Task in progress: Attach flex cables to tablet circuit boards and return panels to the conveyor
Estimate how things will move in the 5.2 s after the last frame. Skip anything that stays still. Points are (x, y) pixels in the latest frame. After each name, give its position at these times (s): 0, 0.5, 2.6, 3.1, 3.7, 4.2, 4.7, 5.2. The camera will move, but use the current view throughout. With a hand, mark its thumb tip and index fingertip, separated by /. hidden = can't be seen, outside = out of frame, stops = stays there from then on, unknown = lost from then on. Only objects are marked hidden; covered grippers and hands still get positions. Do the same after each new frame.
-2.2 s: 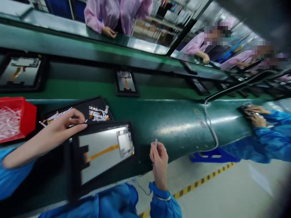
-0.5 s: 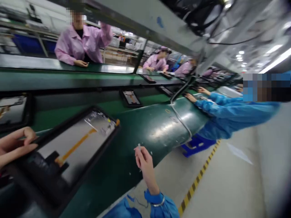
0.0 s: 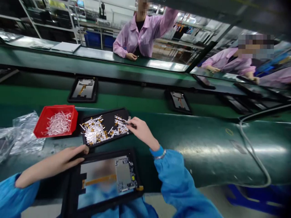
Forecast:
metal tweezers: (130, 124) (127, 119) (133, 151) (132, 154) (134, 156) (141, 144) stops
small white and amber flex cable: hidden (123, 120) (125, 150) (123, 155) (124, 155) (129, 156) stops
right hand: (127, 127)/(126, 128) (126, 122)/(127, 122) (127, 154)/(126, 154) (129, 154)/(126, 155) (130, 158)/(128, 158) (136, 139)/(138, 145) (132, 148)/(138, 143) (131, 148)/(137, 143)

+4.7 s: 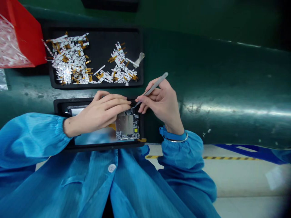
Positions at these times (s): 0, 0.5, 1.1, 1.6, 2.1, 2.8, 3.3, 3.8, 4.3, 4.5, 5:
metal tweezers: (151, 90) (150, 90) (151, 91) (180, 101) (153, 151) (143, 153) (142, 152) (142, 152) (142, 148) (144, 144) (147, 139)
left hand: (119, 112)/(130, 108) (119, 119)/(130, 113) (118, 117)/(131, 114) (121, 121)/(132, 114) (132, 133)/(135, 126) (129, 133)/(130, 134) (128, 132)/(130, 133) (126, 131)/(130, 132) (125, 131)/(130, 132) (124, 131)/(129, 134) (124, 141)/(136, 140)
right hand: (135, 97)/(147, 90) (134, 97)/(146, 90) (134, 98)/(149, 93) (162, 103)/(173, 102) (144, 143)/(146, 144) (137, 145)/(133, 143) (137, 145)/(133, 143) (137, 145)/(133, 142) (136, 142)/(132, 142) (135, 139)/(136, 142) (133, 138)/(146, 142)

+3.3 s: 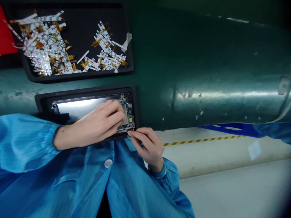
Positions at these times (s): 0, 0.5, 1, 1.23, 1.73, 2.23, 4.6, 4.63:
tablet panel in black frame: (89, 116) (89, 116) (89, 116) (89, 116) (89, 116) (93, 116) outside outside
metal tweezers: (138, 141) (138, 141) (138, 137) (139, 133) (142, 127) (143, 125) hidden hidden
left hand: (122, 123)/(124, 124) (120, 122)/(124, 123) (118, 121)/(124, 123) (118, 122)/(123, 124) (119, 132)/(131, 130) (115, 124)/(131, 132) unknown
right hand: (133, 135)/(128, 133) (132, 135)/(128, 132) (131, 132)/(127, 132) (130, 129)/(131, 132) (128, 128)/(141, 131) (130, 134)/(140, 129) outside outside

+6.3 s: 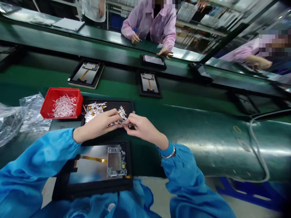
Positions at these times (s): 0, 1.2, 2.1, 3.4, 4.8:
metal tweezers: (130, 126) (128, 144) (126, 147) (130, 147) (133, 136)
small white and amber flex cable: (123, 124) (117, 143) (115, 144) (119, 146) (121, 147)
left hand: (121, 125)/(121, 123) (51, 100)/(49, 106) (106, 147)/(112, 144) (107, 150)/(115, 145) (110, 148)/(120, 145)
right hand: (126, 127)/(126, 127) (123, 142)/(120, 144) (122, 144)/(119, 145) (127, 147)/(121, 146) (125, 139)/(132, 136)

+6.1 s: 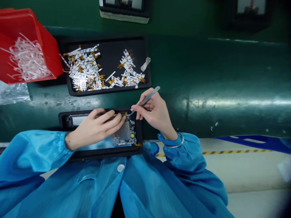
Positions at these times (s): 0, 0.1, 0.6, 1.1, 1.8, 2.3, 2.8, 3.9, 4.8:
metal tweezers: (145, 101) (144, 101) (168, 119) (151, 151) (147, 155) (140, 156) (139, 157) (138, 155) (134, 155)
left hand: (114, 123)/(124, 119) (115, 124)/(124, 119) (116, 126)/(128, 120) (109, 123)/(123, 116) (132, 144)/(129, 137) (130, 137)/(126, 137) (127, 140)/(127, 138) (125, 139)/(126, 138) (125, 138)/(126, 138)
right hand: (129, 107)/(142, 103) (128, 107)/(142, 102) (158, 117)/(166, 119) (140, 147)/(143, 148) (138, 148)/(135, 150) (136, 149)/(132, 149) (135, 149)/(132, 148) (135, 149)/(131, 147) (131, 148)/(132, 152)

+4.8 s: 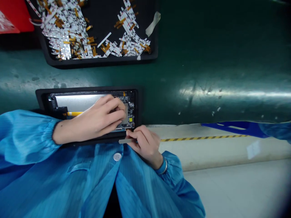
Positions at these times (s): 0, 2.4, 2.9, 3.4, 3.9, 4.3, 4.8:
tablet panel in black frame: (89, 116) outside hidden hidden hidden hidden hidden
tablet panel in black frame with white base: hidden hidden hidden (84, 93) (91, 120) stops
metal tweezers: (131, 140) outside hidden (179, 6) (108, 30) (126, 51) (148, 64)
small white and amber flex cable: hidden hidden hidden hidden (96, 40) (106, 61) (100, 72)
right hand: (128, 132)/(129, 137) outside unknown

